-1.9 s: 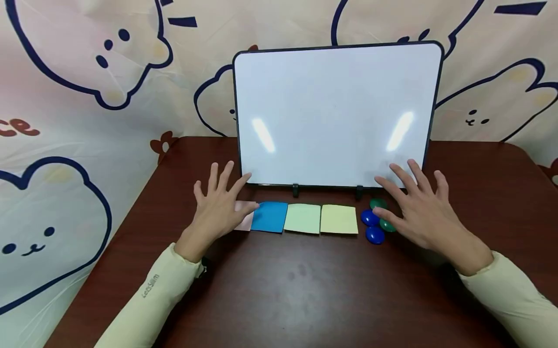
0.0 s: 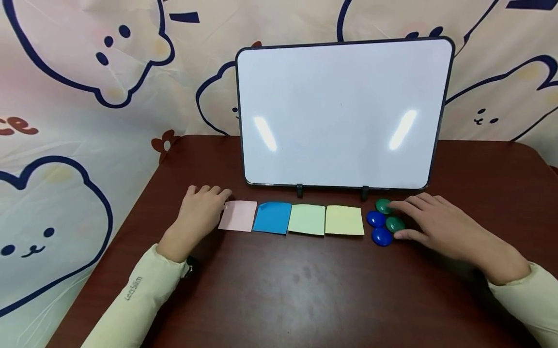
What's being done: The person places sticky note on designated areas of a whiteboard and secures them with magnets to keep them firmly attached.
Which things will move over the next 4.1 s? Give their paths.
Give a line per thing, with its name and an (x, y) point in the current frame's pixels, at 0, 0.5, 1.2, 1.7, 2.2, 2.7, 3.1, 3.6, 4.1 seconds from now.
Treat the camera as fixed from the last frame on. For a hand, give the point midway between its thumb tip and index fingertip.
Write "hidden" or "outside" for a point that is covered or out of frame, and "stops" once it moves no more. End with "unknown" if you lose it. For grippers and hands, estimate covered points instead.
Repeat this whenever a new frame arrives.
pink sticky note: (238, 216) (238, 217) (238, 219) (238, 217) (244, 201) (245, 194) (249, 190) (253, 182) (254, 170)
green round magnet: (394, 224) (395, 225) (398, 230) (397, 222) (401, 217) (397, 212) (392, 211) (387, 209) (387, 209)
left hand: (222, 200) (224, 205) (223, 207) (222, 202) (221, 188) (224, 180) (227, 177) (233, 169) (236, 155)
right hand: (385, 221) (390, 229) (392, 233) (392, 226) (395, 220) (392, 217) (386, 215) (382, 213) (382, 213)

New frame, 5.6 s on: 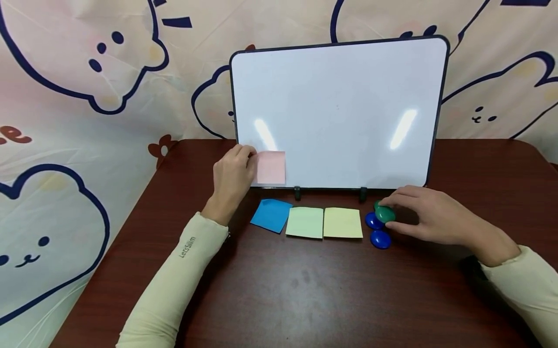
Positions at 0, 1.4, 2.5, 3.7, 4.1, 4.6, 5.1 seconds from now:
green round magnet: (385, 214) (380, 217) (363, 212) (353, 211) (346, 213) (343, 218) (337, 219)
right hand: (379, 217) (375, 219) (357, 217) (348, 215) (341, 217) (335, 221) (330, 221)

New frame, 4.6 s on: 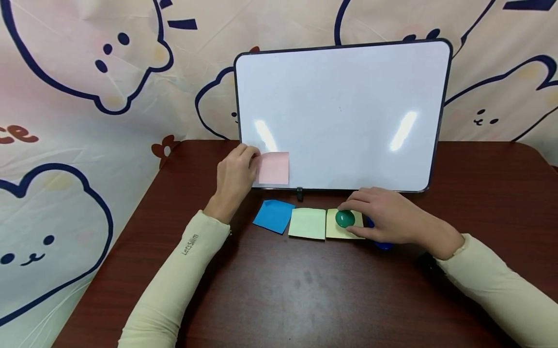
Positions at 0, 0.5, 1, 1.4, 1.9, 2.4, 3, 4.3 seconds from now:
green round magnet: (345, 218) (340, 219) (333, 219) (327, 218) (312, 222) (301, 223) (291, 224) (280, 176)
right hand: (338, 221) (333, 222) (326, 222) (321, 221) (306, 224) (295, 224) (284, 227) (274, 180)

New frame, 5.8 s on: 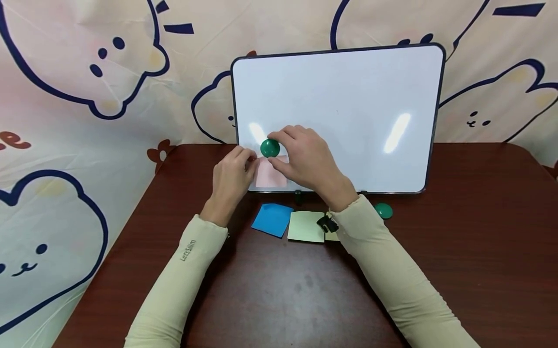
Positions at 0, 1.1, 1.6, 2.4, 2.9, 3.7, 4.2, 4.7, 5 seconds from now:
green round magnet: (269, 148) (270, 159) stops
left hand: (252, 160) (252, 159) (252, 159) (252, 159) (253, 160) (253, 162) (258, 189) (267, 220) (265, 213)
right hand: (263, 149) (264, 160) (264, 161) (264, 159) (262, 170) (280, 222) (287, 246) (314, 251) (336, 239)

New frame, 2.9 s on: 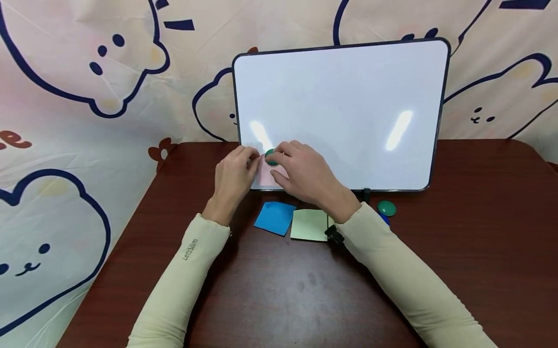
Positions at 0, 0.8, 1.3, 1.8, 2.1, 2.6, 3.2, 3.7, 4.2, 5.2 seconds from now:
pink sticky note: (268, 173) (280, 169) stops
blue round magnet: hidden hidden (387, 238) (387, 238) (387, 238) (387, 238) (386, 239) (385, 242) (384, 240) (381, 227)
left hand: (254, 158) (255, 161) (260, 187) (269, 218) (267, 211) (267, 205) (263, 207) (261, 206) (261, 205) (264, 200)
right hand: (264, 168) (282, 221) (290, 245) (317, 249) (339, 238) (364, 230) (375, 244) (374, 246) (375, 242) (373, 230)

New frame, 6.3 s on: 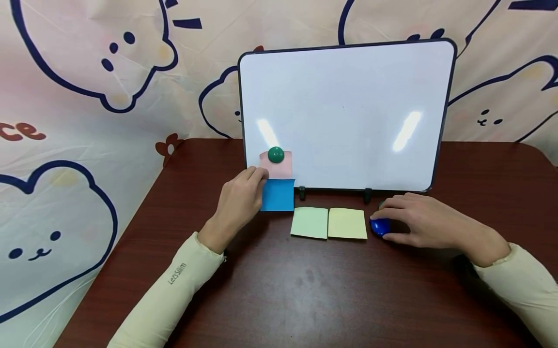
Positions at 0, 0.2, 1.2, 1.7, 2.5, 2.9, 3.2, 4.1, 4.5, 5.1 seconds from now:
blue sticky note: (277, 194) (277, 194) (292, 191) (296, 184) (309, 175) (311, 171) (312, 169) stops
left hand: (261, 179) (261, 178) (271, 174) (277, 168) (291, 160) (294, 157) stops

